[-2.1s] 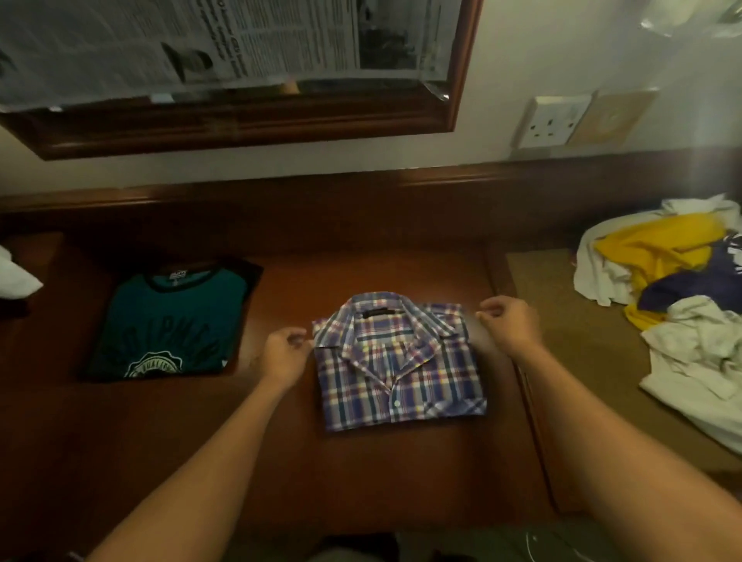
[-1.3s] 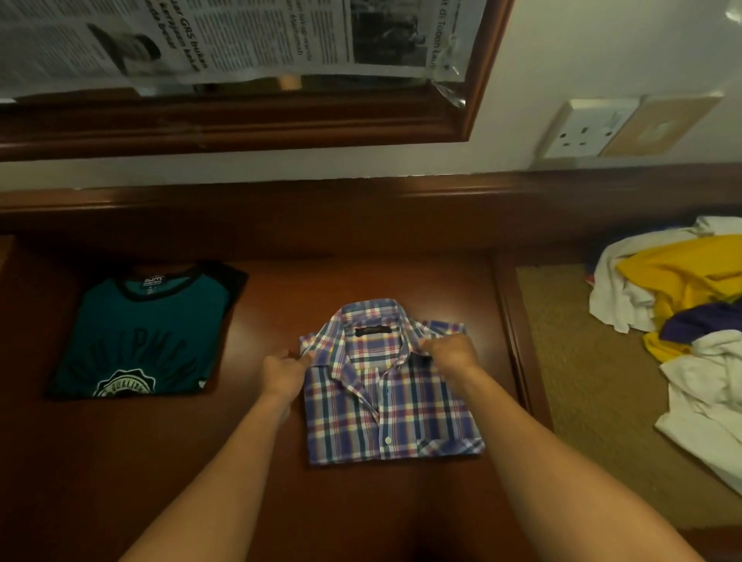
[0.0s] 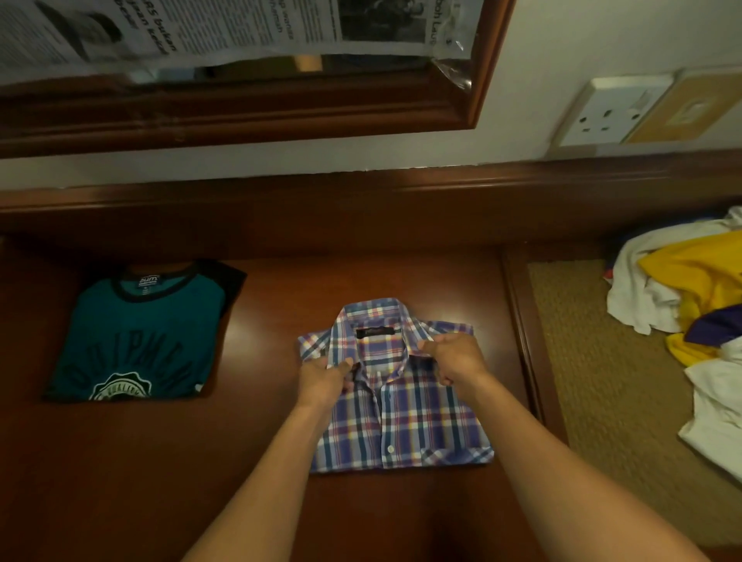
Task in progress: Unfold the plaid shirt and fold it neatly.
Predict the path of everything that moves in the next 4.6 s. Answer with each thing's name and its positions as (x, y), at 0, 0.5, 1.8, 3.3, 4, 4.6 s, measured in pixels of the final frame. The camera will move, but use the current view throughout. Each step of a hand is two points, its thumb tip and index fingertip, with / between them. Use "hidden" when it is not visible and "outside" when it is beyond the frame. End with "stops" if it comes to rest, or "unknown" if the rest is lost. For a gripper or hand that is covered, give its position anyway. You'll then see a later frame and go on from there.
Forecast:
plaid collared shirt: (392, 392) (391, 393) (391, 399) outside (1, 398) (61, 338)
left hand: (351, 359)/(340, 360) (348, 359)/(343, 359) (329, 375)/(325, 372) outside outside (39, 310)/(48, 292)
right hand: (421, 342)/(421, 351) (415, 348)/(420, 355) (448, 351)/(465, 359) (199, 435)/(208, 415) (178, 333)/(193, 321) (189, 296)/(211, 287)

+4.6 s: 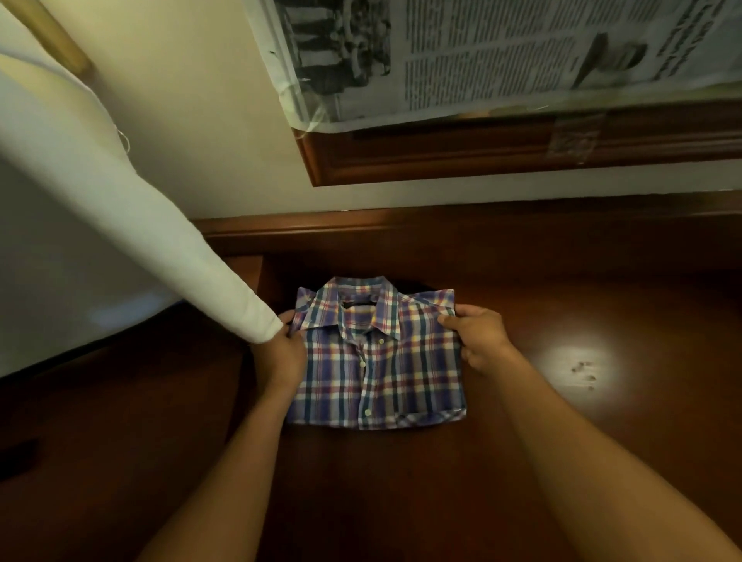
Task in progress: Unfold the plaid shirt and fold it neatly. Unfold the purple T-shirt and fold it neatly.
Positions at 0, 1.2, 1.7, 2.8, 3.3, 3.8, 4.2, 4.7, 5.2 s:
left hand: (297, 328)/(299, 310) (342, 387)/(322, 346) (351, 404)/(332, 364) outside outside outside outside outside outside
right hand: (437, 318)/(444, 309) (416, 359)/(438, 318) (413, 396)/(423, 353) outside outside outside outside outside outside

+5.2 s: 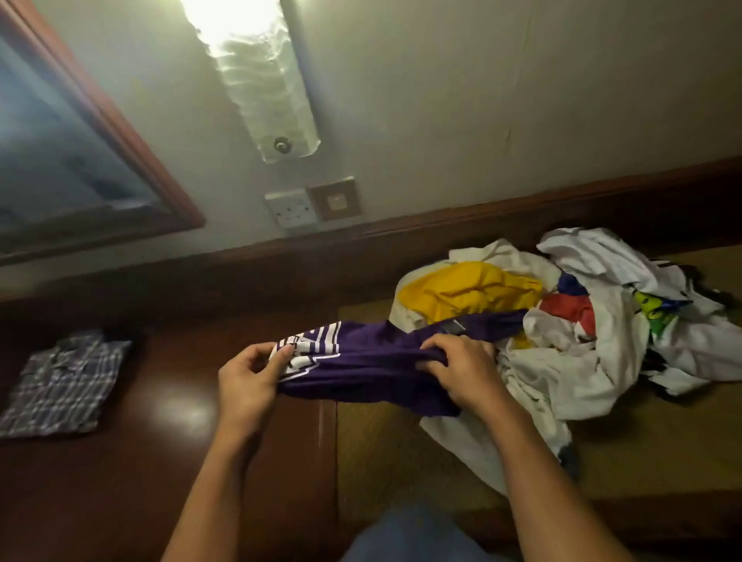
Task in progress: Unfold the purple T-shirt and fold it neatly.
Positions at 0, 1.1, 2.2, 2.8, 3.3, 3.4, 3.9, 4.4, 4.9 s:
purple printed T-shirt: (377, 365) (234, 474) (189, 475) (207, 459) (80, 477) (57, 479) (45, 464) (109, 418) (75, 435)
left hand: (290, 348)/(292, 349) (160, 526)/(159, 510) (38, 493)/(31, 487) (61, 505)/(51, 502) outside outside outside (3, 399)/(13, 394) outside
right hand: (418, 354)/(419, 345) (269, 446)/(260, 436) (235, 421)/(248, 408) (149, 464)/(144, 459) (86, 364)/(79, 371) (38, 385)/(41, 374) outside (80, 311)/(98, 322) (27, 346)/(29, 341)

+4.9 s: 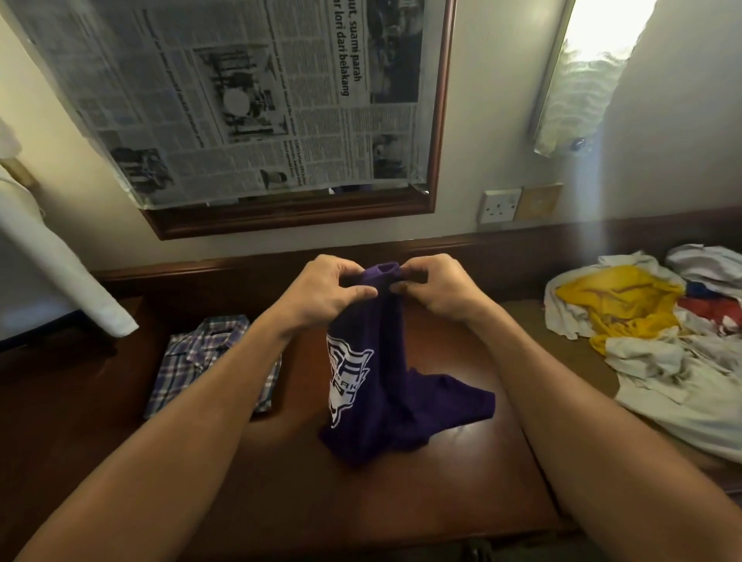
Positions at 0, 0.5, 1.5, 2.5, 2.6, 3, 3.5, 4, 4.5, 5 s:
purple printed T-shirt: (383, 382) (390, 382) (322, 368) outside outside hidden outside outside (427, 440) (434, 382)
left hand: (376, 292)/(377, 286) (367, 282)/(374, 303) (233, 279)/(245, 265) (204, 465)/(206, 442) (163, 549)/(184, 512) unknown
right hand: (390, 286)/(390, 282) (385, 291)/(375, 286) (410, 291)/(401, 274) outside outside unknown

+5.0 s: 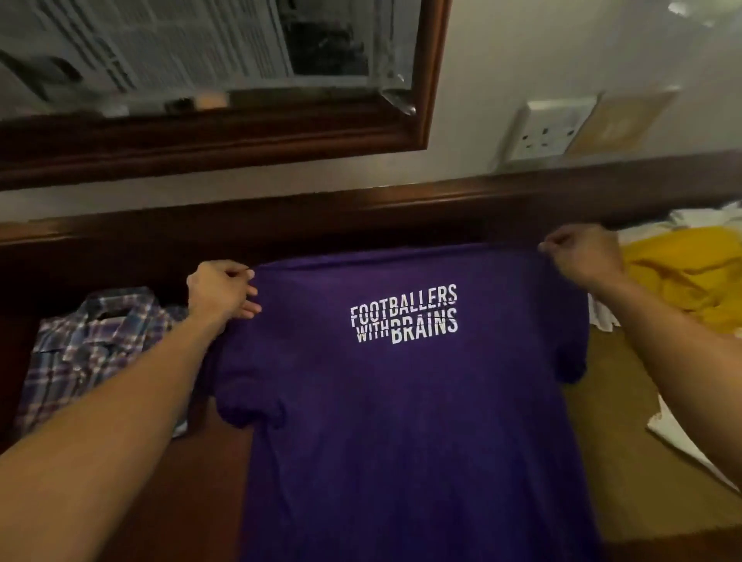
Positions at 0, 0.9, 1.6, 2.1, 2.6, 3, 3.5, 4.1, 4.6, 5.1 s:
purple printed T-shirt: (408, 411) (409, 399) (467, 407) (471, 407) (483, 404) (481, 402) (462, 396) (428, 427) (415, 456) (408, 456)
left hand: (248, 274)/(249, 274) (344, 335)/(336, 306) (570, 302)/(560, 279) (585, 314)/(568, 290) (597, 295)/(607, 292) (588, 286)/(595, 277) (510, 311)/(528, 295) (356, 406)/(358, 387) (348, 443)/(353, 402) (276, 443)/(276, 415)
right hand: (540, 243)/(542, 245) (488, 304)/(486, 283) (580, 373)/(594, 380) (607, 363)/(606, 382) (619, 363)/(641, 360) (633, 362)/(650, 360) (593, 360)/(586, 321) (579, 453)/(590, 460) (611, 528)/(616, 539) (459, 432)/(464, 396)

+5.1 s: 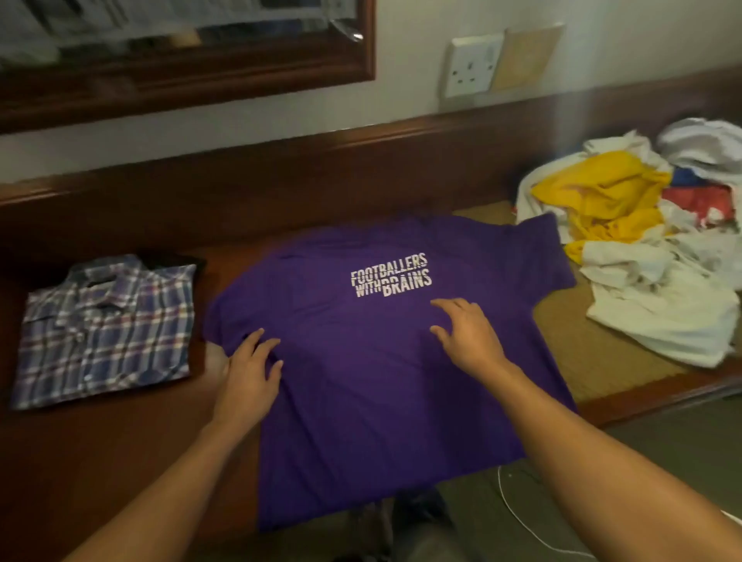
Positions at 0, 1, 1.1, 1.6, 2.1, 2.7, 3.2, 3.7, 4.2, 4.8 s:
purple printed T-shirt: (394, 359) (369, 353) (365, 347) (363, 340) (365, 341) (402, 353) (402, 353) (402, 353) (402, 353) (389, 351)
left hand: (277, 365)/(274, 343) (236, 356)/(231, 361) (216, 353)/(210, 353) (208, 358)/(184, 351) (189, 359)/(179, 358) (233, 325)/(227, 312) (292, 305)/(285, 280) (313, 370)/(306, 347) (271, 468)/(257, 457) (278, 517)/(261, 520)
right hand: (435, 330)/(436, 303) (216, 302)/(210, 297) (214, 288)/(207, 285) (205, 284)/(194, 284) (179, 286)/(175, 274) (346, 287)/(352, 272) (407, 286)/(414, 261) (461, 327)/(465, 300) (332, 323)/(323, 293) (221, 317)/(185, 310)

